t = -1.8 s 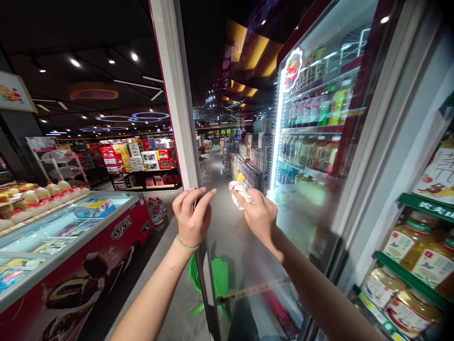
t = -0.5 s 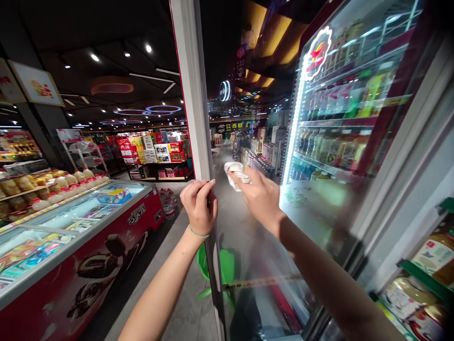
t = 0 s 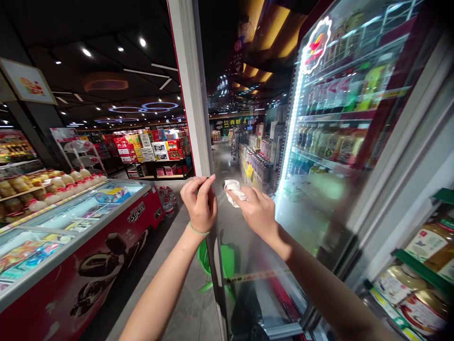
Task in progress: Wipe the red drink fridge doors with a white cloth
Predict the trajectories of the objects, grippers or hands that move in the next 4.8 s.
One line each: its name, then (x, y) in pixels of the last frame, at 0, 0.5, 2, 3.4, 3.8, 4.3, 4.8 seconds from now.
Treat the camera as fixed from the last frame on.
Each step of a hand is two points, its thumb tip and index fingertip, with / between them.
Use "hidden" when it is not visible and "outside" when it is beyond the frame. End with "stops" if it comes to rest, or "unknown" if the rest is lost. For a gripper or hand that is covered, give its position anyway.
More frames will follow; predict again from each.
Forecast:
white cloth: (233, 191) (226, 195) (277, 189) (304, 186) (319, 181) (316, 185) (347, 180)
glass fridge door: (272, 161) (270, 162) (266, 165) (261, 163) (261, 161) (264, 160) (266, 160)
left hand: (209, 190)/(215, 176) (214, 195)/(220, 185) (250, 212)/(253, 192) (277, 217)/(281, 195) (276, 216)/(281, 194) (279, 215)/(283, 193) (304, 209)/(315, 188)
right hand: (237, 193)/(224, 187) (233, 198)/(228, 198) (280, 197)/(270, 188) (309, 195)/(297, 182) (318, 198)/(307, 181) (324, 196)/(312, 179) (343, 193)/(341, 173)

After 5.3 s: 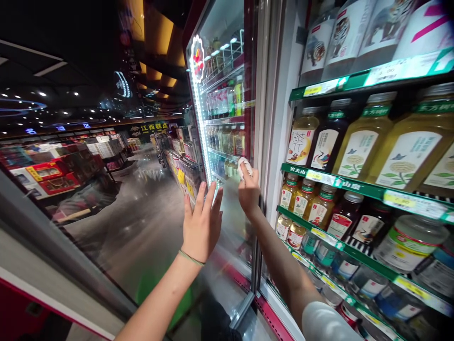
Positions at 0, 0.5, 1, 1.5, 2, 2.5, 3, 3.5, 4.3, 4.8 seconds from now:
white cloth: (244, 167) (253, 169) (253, 167) (253, 176) (253, 175) (244, 181) (251, 174) (247, 175) (233, 173) (241, 172)
left hand: (219, 211)/(225, 189) (213, 208)/(217, 188) (217, 208)/(220, 189) (222, 214)/(227, 197) (218, 216)/(223, 197) stops
right hand: (246, 182)/(241, 166) (252, 179)/(251, 162) (253, 181)/(251, 164) (254, 187)/(253, 171) (252, 189)/(251, 173) (247, 190)/(245, 176) (251, 187)/(248, 173) (248, 185)/(242, 173) (236, 180)/(230, 172) (243, 183)/(235, 173)

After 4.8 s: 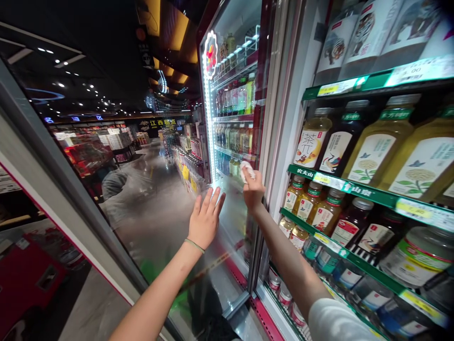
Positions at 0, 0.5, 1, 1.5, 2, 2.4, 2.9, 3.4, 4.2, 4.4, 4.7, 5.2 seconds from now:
white cloth: (246, 170) (238, 182) (259, 181) (244, 187) (251, 182) (250, 185) (236, 187) (238, 184) (228, 182) (230, 186) (230, 188) (220, 185)
left hand: (216, 213)/(224, 196) (218, 213)/(224, 196) (216, 213)/(225, 196) (217, 213)/(226, 196) (217, 212)/(226, 196) (217, 212)/(225, 196) (216, 213)/(225, 196) (215, 212)/(223, 196) (214, 219)/(221, 203) (211, 230)/(219, 214) (200, 229)/(201, 211) (191, 225)/(186, 208)
right hand: (248, 182)/(240, 171) (246, 189)/(238, 178) (256, 193)/(254, 177) (248, 195)/(242, 182) (250, 197)/(246, 183) (247, 198)/(243, 184) (242, 198)/(233, 186) (240, 193)/(233, 180) (234, 193)/(224, 181) (235, 195)/(225, 183) (233, 199)/(224, 187) (226, 200)/(214, 188)

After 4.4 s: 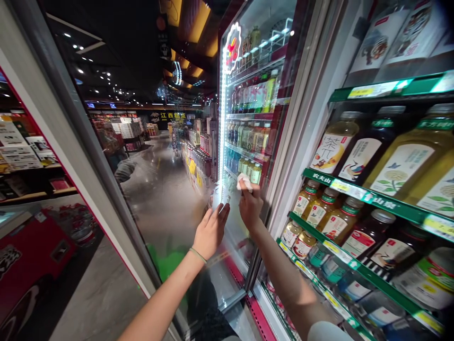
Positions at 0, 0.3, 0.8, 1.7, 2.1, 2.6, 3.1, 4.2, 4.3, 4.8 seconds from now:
white cloth: (243, 182) (243, 184) (234, 180) (221, 187) (221, 189) (214, 187) (205, 195) (194, 196) (196, 202) (187, 200)
glass fridge door: (201, 161) (202, 161) (203, 162) (198, 165) (196, 165) (197, 164) (197, 165) (194, 169) stops
left hand: (221, 223)/(231, 208) (211, 221)/(214, 203) (203, 216)/(201, 199) (189, 219)/(194, 205) (168, 220)/(181, 204) (155, 221)/(168, 212) (155, 222)/(165, 214) (159, 228)/(168, 224) (160, 230)/(168, 225) (157, 240)/(166, 236)
right hand: (248, 192)/(238, 178) (245, 195)/(237, 182) (238, 195)/(228, 182) (226, 197)/(214, 187) (225, 196)/(214, 187) (221, 199)/(209, 188) (214, 205)/(203, 191) (200, 211)/(188, 196) (200, 212)/(188, 199) (196, 214)/(181, 200)

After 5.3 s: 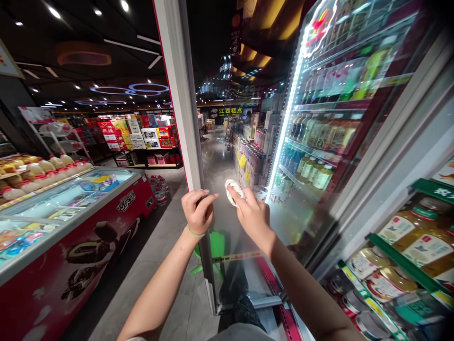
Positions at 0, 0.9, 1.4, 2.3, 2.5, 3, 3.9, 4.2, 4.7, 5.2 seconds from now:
white cloth: (233, 191) (219, 192) (220, 187) (233, 196) (231, 199) (240, 195) (264, 193) (272, 195) (288, 197) (289, 199)
glass fridge door: (260, 157) (256, 160) (257, 159) (257, 160) (257, 159) (260, 155) (261, 148) (264, 150) (266, 153) (267, 155)
left hand: (208, 199)/(217, 195) (195, 200)/(202, 196) (196, 204)/(201, 197) (205, 201)/(211, 194) (212, 201)/(218, 195) (217, 198)/(225, 192) (220, 195)/(223, 182) (224, 199)/(223, 186) (224, 208)/(227, 197) (227, 210)/(235, 198)
right hand: (244, 198)/(229, 185) (231, 200)/(216, 187) (228, 200)/(214, 186) (238, 204)/(225, 193) (238, 205)/(226, 197) (249, 204)/(238, 192) (276, 205)/(262, 192) (282, 207)/(268, 193) (292, 209)/(279, 194) (297, 212)/(284, 195)

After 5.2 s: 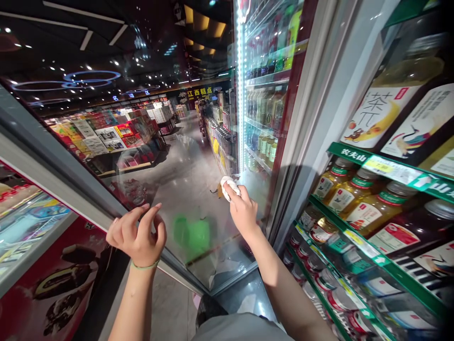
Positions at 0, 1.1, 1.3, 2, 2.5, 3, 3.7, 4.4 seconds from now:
white cloth: (229, 187) (248, 182) (260, 176) (265, 179) (275, 174) (276, 176) (281, 177) (279, 181)
glass fridge door: (192, 150) (194, 145) (196, 144) (202, 145) (204, 144) stops
left hand: (156, 218)/(157, 205) (228, 195)/(236, 183) (227, 194)/(236, 182) (230, 197)/(241, 187) stops
right hand: (237, 197)/(224, 184) (251, 190)/(244, 175) (257, 189)/(253, 173) (263, 190)/(262, 173) (269, 189)/(270, 171) (275, 186)/(276, 170) (276, 190)/(279, 173) (273, 194)/(275, 177)

